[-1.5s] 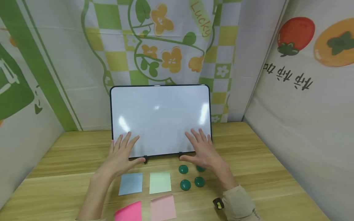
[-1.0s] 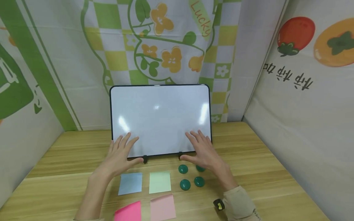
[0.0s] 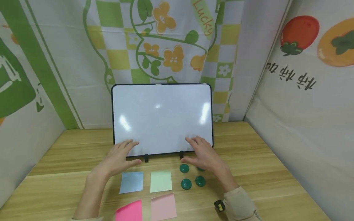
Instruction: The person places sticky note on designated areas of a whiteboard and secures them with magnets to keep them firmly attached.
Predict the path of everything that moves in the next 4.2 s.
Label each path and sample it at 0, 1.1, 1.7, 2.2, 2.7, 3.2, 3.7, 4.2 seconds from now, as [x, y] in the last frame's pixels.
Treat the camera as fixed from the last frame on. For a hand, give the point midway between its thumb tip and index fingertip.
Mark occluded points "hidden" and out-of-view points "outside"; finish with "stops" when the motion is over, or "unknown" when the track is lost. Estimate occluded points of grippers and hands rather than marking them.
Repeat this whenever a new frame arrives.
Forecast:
left hand: [136, 150] [136, 155] [135, 161] [135, 162] [134, 163] [133, 165] [130, 168] [128, 169]
right hand: [179, 148] [179, 154] [179, 159] [181, 162] [182, 165] stops

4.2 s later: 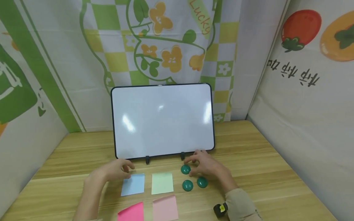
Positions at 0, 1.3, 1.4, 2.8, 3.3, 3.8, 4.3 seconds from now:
blue sticky note: [133, 184] [134, 184] [134, 184] [137, 175] [138, 170] [137, 165] [138, 161]
left hand: [129, 171] [125, 174] [125, 174] [129, 165] [129, 162] [127, 158] [127, 154]

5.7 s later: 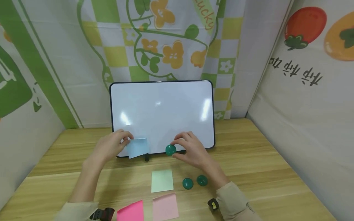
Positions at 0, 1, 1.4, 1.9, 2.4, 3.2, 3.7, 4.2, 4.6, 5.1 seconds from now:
blue sticky note: [138, 147] [136, 135] [134, 132] stops
round green magnet: [171, 150] [163, 143] [160, 136] [154, 135] [151, 133] [144, 133] [140, 129] [138, 125] [136, 125] [136, 124]
left hand: [127, 141] [127, 128] [127, 125] [126, 123] stops
right hand: [167, 149] [160, 143] [157, 137] [152, 135] [149, 133] [142, 133] [138, 129] [136, 125] [134, 124] [133, 123]

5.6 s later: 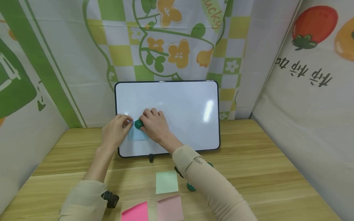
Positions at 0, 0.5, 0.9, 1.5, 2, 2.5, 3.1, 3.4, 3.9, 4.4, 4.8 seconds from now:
left hand: [129, 122] [129, 122] [128, 122] [128, 123] [127, 125] [131, 127] [136, 132] [139, 134] [143, 139] [147, 144] [150, 149]
right hand: [136, 123] [136, 123] [137, 123] [139, 125] [143, 129] [146, 131] [153, 133] [156, 135] [160, 139] [163, 142] [165, 143]

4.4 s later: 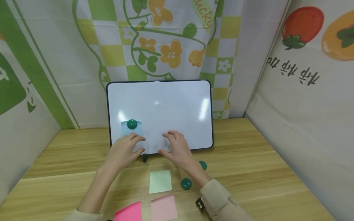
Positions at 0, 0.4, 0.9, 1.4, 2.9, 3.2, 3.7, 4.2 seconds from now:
left hand: [141, 144] [143, 149] [150, 160] [152, 165] [149, 173] stops
right hand: [157, 142] [159, 143] [163, 147] [168, 152] [176, 164] [179, 166] [180, 167] [180, 170]

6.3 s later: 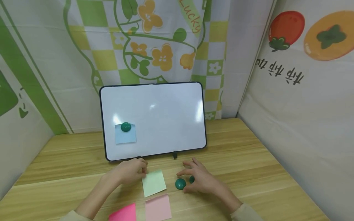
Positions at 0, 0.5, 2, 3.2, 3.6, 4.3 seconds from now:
light green sticky note: [154, 184] [154, 183] [154, 182] [155, 166] [155, 161] [152, 154]
round green magnet: [180, 184] [180, 184] [180, 181] [175, 172] [172, 168] [165, 157]
left hand: [141, 175] [141, 175] [142, 172] [142, 159] [142, 154] [141, 146]
right hand: [176, 181] [177, 182] [176, 179] [172, 171] [169, 167] [162, 156]

